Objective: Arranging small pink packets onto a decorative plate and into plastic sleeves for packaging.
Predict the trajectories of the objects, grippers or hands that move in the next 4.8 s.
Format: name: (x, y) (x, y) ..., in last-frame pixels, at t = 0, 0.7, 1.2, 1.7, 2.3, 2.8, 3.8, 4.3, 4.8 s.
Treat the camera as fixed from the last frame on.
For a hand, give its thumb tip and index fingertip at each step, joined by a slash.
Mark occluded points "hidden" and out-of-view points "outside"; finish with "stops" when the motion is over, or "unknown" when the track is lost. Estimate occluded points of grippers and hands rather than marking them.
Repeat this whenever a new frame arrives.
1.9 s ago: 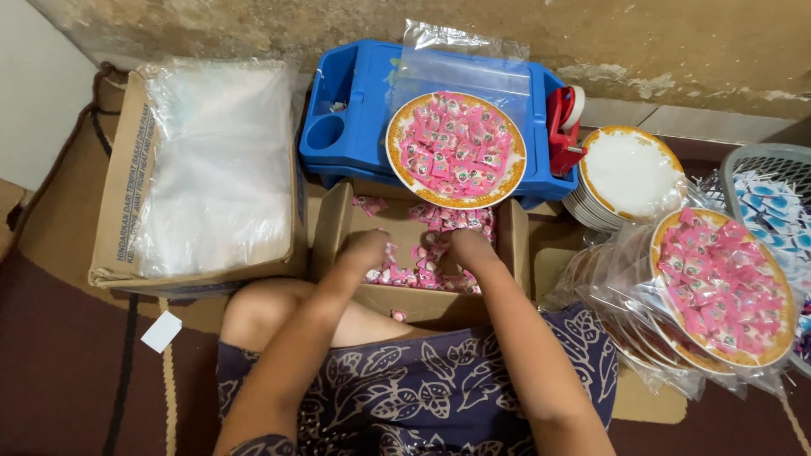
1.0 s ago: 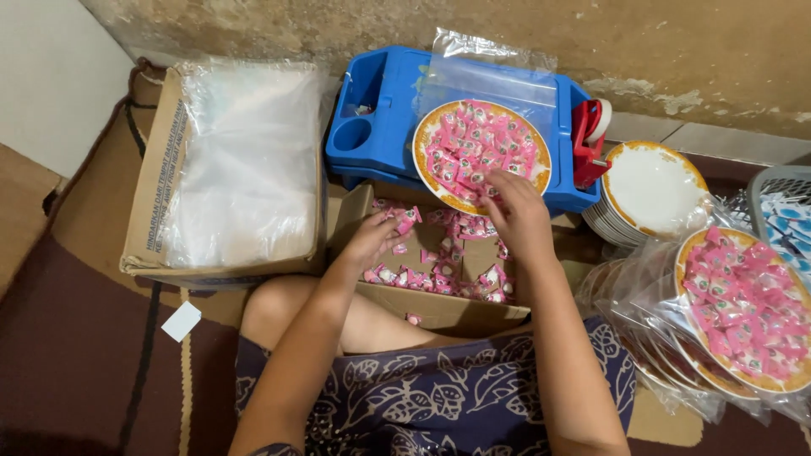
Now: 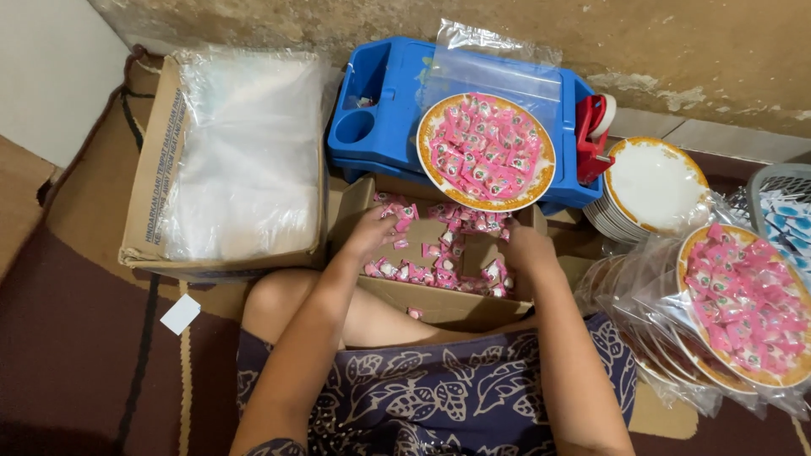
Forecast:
bunch of pink packets: (400, 215) (396, 214) (397, 214) (431, 214) (488, 136) hidden hidden hidden hidden
bunch of pink packets: hidden (448, 247) (453, 243) (446, 248) hidden hidden (455, 236) (462, 228) (476, 180)
left hand: (398, 216)/(397, 206) (395, 213)/(393, 203) (396, 215)/(392, 205) (430, 212)/(431, 201) (511, 171)/(520, 144) (538, 208)/(523, 168) (432, 266)/(441, 249) (421, 242)/(424, 241) (409, 237)/(413, 234)
right hand: (496, 243)/(508, 234) (456, 276)/(450, 237) (457, 245)/(450, 239) (443, 259)/(442, 248) (447, 256)/(448, 249) (447, 259)/(448, 251) (455, 247)/(453, 234) (458, 239)/(458, 223) (481, 181)/(477, 165)

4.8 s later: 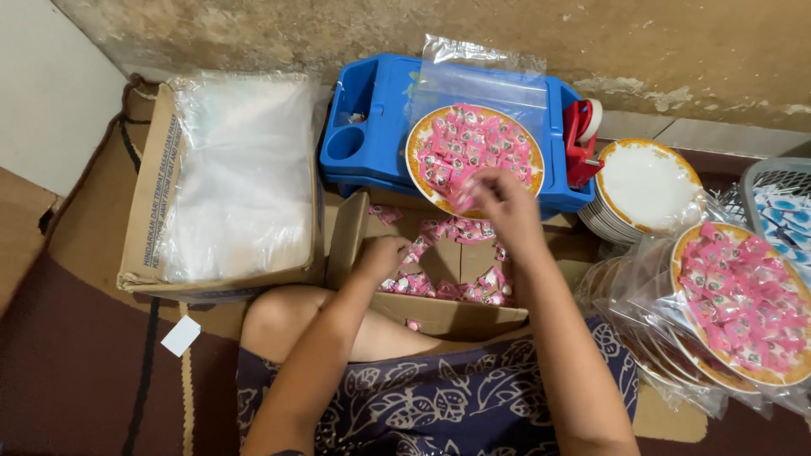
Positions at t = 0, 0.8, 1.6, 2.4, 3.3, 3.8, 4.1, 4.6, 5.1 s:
bunch of pink packets: (466, 195) (479, 178) hidden hidden hidden hidden hidden hidden hidden
bunch of pink packets: (416, 250) (415, 252) (400, 237) (404, 236) (403, 239) stops
bunch of pink packets: hidden hidden hidden hidden hidden (447, 254) (449, 282) (455, 243) (447, 248)
left hand: (406, 252)/(410, 249) (406, 255)/(410, 252) (394, 238)/(397, 232) (397, 238)/(400, 232) (397, 240)/(400, 235) (398, 241)/(402, 235) (397, 241)/(401, 235) (397, 240)/(401, 234) (405, 246)/(407, 241)
right hand: (471, 195)/(466, 180) (463, 193)/(471, 174) (443, 290)/(435, 282) (399, 312)/(404, 310) (413, 315)/(416, 310) (460, 261)/(454, 250) (447, 289)/(445, 283) (458, 248)/(457, 240) (450, 259)/(442, 250)

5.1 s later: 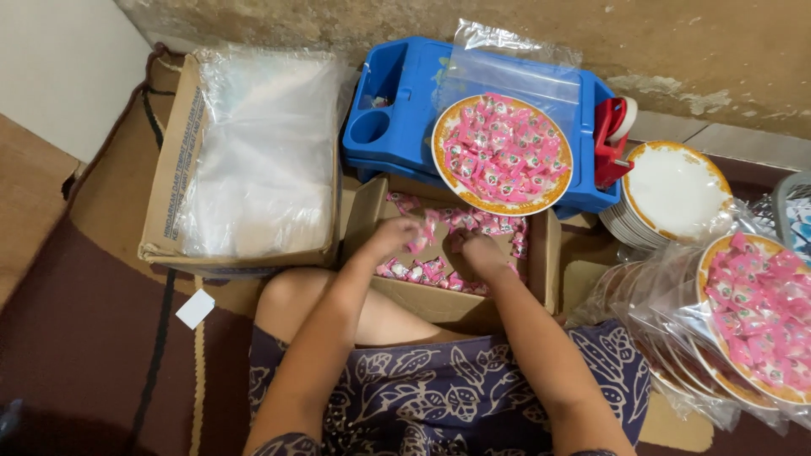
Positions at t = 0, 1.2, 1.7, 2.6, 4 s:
bunch of pink packets: (422, 232) (510, 167) hidden hidden hidden
bunch of pink packets: (461, 239) hidden (456, 238) (459, 229) (516, 174)
bunch of pink packets: hidden hidden (416, 235) (413, 244) (425, 254)
left hand: (420, 235)/(423, 230) (541, 224)/(542, 186) (412, 225)/(418, 216) (401, 250)/(403, 249) (412, 255)/(417, 257)
right hand: (464, 251)/(456, 241) (454, 252)/(455, 240) (455, 258)/(453, 245) (461, 245)/(455, 226) (499, 186)/(502, 169)

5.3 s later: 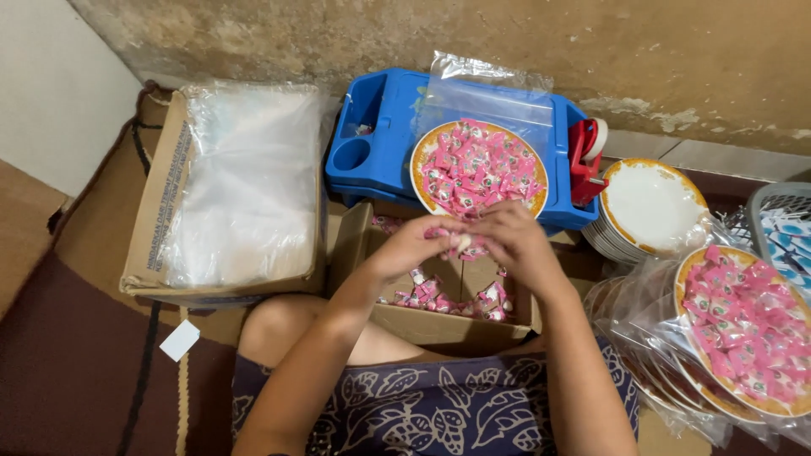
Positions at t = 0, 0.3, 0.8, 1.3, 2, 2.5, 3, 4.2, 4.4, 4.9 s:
bunch of pink packets: (454, 239) (469, 179) hidden hidden hidden hidden hidden hidden hidden hidden
left hand: (455, 239)/(463, 222) (490, 201)/(489, 169) (465, 188)/(459, 164) (404, 173)/(396, 145) (433, 192)/(433, 166) (437, 183)/(439, 162) (445, 182)/(451, 162) (493, 227)/(489, 186) stops
right hand: (481, 238)/(472, 229) (519, 195)/(518, 200) (516, 195)/(527, 193) (531, 197)/(543, 182) (523, 196)/(558, 172) (487, 206)/(481, 191) (479, 202)/(480, 188) (490, 191)/(504, 183) (490, 191)/(503, 180) (484, 198)/(501, 167)

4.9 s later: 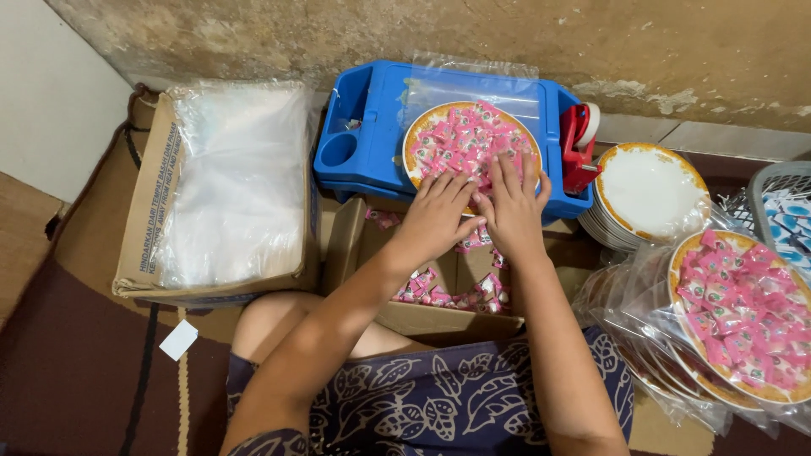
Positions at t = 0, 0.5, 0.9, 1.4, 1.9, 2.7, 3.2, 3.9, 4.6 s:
orange-rimmed decorative plate: (473, 160) (473, 160) (473, 160) (473, 160) (473, 160) (473, 159) (452, 162) (451, 163) (477, 143)
clear plastic sleeve: (473, 103) (473, 103) (473, 103) (473, 103) (473, 103) (461, 109) (429, 146) (436, 147) (471, 187)
left hand: (483, 222)/(475, 185) (482, 224)/(475, 186) (483, 226)/(474, 188) (487, 231)/(479, 192) (438, 197)/(441, 177) (409, 188)/(412, 190) (411, 246)/(414, 246) (472, 206)/(468, 181) (496, 281)/(490, 277)
right hand: (474, 195)/(491, 163) (475, 194)/(494, 163) (467, 190)/(482, 154) (474, 172)/(482, 145) (497, 210)/(492, 187) (510, 198)/(519, 195) (477, 204)/(489, 201) (487, 200)/(504, 188) (493, 187)/(520, 176)

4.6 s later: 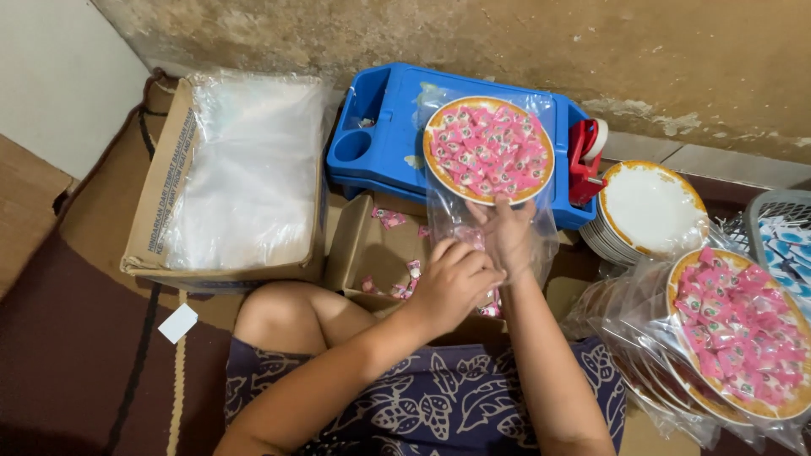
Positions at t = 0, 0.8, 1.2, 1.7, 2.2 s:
orange-rimmed decorative plate: (489, 149) (488, 145) (480, 152) (479, 156) (479, 169)
clear plastic sleeve: (489, 187) (484, 194) (479, 197) (478, 203) (475, 209)
left hand: (502, 282)/(496, 278) (410, 198)/(402, 195) (412, 221)/(418, 217) (417, 204)/(420, 202) (414, 211)/(415, 210)
right hand: (501, 193)/(528, 185) (556, 205)/(558, 206) (535, 238)/(542, 234) (539, 225)/(540, 222) (533, 235)/(534, 232)

